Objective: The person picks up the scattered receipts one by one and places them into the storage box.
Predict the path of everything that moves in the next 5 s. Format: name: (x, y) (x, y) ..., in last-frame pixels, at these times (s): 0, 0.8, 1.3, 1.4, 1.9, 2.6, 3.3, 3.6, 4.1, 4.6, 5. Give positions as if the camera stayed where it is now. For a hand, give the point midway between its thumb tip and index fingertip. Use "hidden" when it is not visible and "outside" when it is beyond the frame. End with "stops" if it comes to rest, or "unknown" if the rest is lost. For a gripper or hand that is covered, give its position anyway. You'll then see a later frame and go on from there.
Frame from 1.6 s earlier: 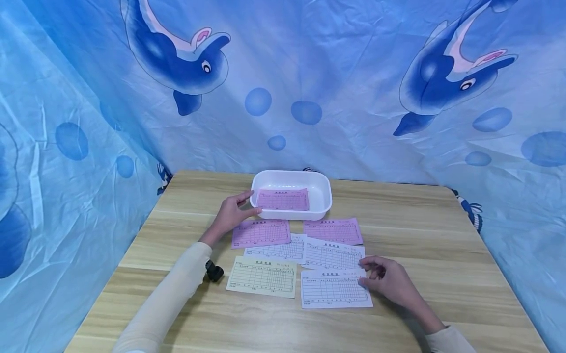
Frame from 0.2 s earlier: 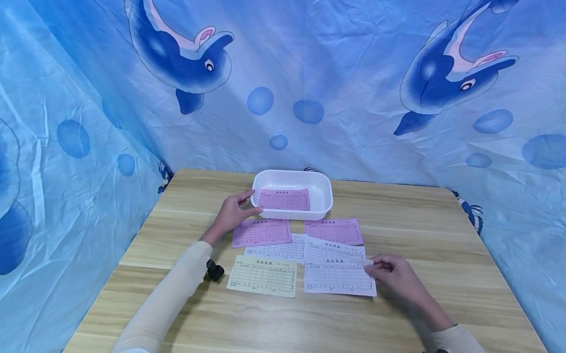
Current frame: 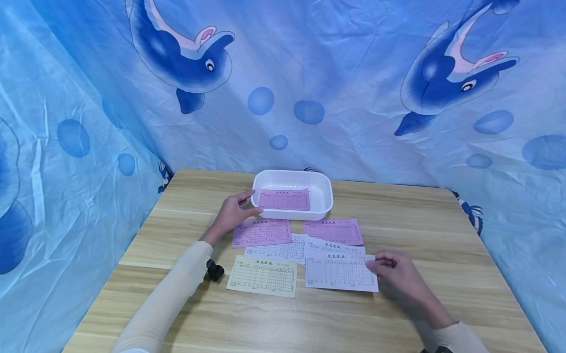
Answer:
white paper receipt: (341, 272) (334, 239) (324, 217) (322, 212) (310, 189) (295, 182) (286, 193) (281, 195) (284, 202) stops
right hand: (365, 266) (360, 233) (350, 210) (348, 205) (335, 185) (315, 175) (300, 184) (297, 186) (302, 179) (319, 174) (336, 191)

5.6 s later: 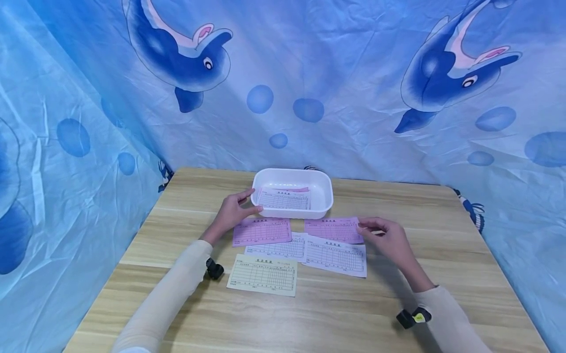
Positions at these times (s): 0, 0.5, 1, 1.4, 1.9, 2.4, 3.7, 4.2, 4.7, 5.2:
white paper receipt: (335, 256) (335, 256) (335, 256) (334, 255) (335, 256) (336, 255) (346, 235) (345, 232) (345, 225) (337, 200)
right hand: (356, 227) (364, 244) (361, 250) (358, 251) (357, 252) (360, 250) (371, 231) (370, 229) (371, 221) (363, 196)

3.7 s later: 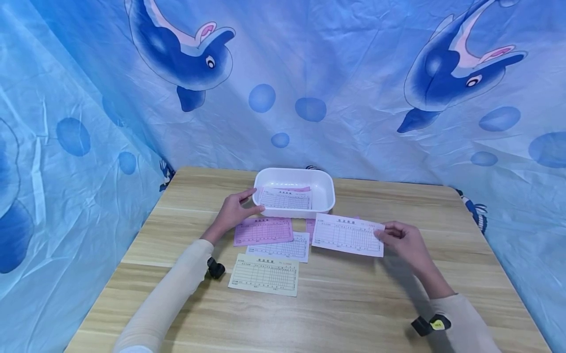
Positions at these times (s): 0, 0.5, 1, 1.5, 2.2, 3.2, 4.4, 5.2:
white paper receipt: (348, 235) (347, 232) (347, 225) (339, 200) (310, 177) (287, 191) (286, 198) (286, 198)
right hand: (374, 232) (372, 229) (374, 221) (365, 196) (332, 172) (303, 181) (316, 169) (352, 188)

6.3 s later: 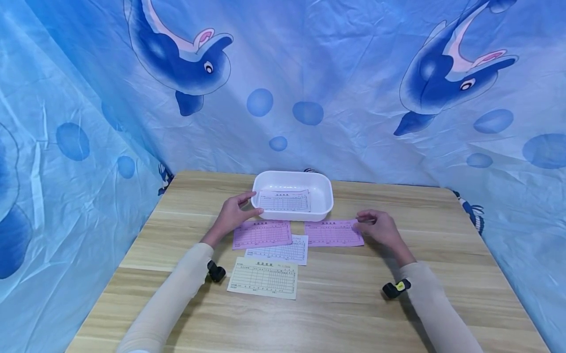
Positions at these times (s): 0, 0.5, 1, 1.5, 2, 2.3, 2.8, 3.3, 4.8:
pink paper receipt: (333, 233) (331, 233) (334, 233) (339, 235) (342, 233) (343, 231) (338, 219) (329, 204) (291, 182)
right hand: (353, 223) (352, 224) (355, 226) (358, 226) (363, 227) (365, 223) (361, 212) (352, 197) (311, 175)

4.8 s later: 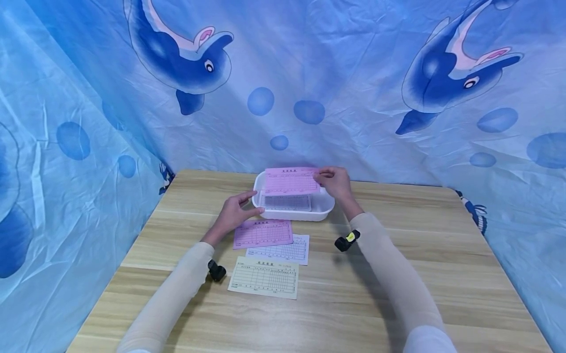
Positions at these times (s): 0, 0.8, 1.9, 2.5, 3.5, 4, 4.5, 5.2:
pink paper receipt: (292, 181) (284, 191) (287, 201) stops
right hand: (312, 174) (300, 184) (308, 176) (307, 199) (292, 258) (290, 267) (289, 270) (292, 265)

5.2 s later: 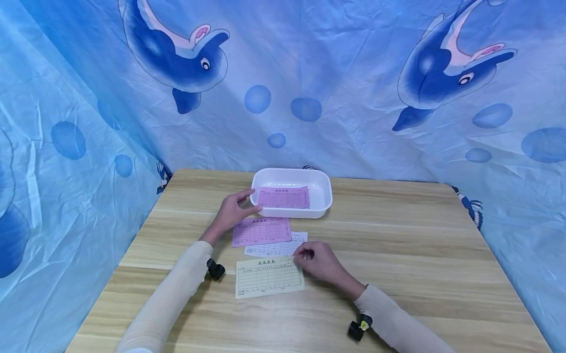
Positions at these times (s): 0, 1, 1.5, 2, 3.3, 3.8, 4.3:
yellow paper receipt: (270, 277) (274, 272) (277, 263) (282, 246) (291, 183) (289, 185) (284, 189)
right hand: (289, 262) (293, 252) (297, 245) (302, 229) (312, 174) (307, 174) (301, 178)

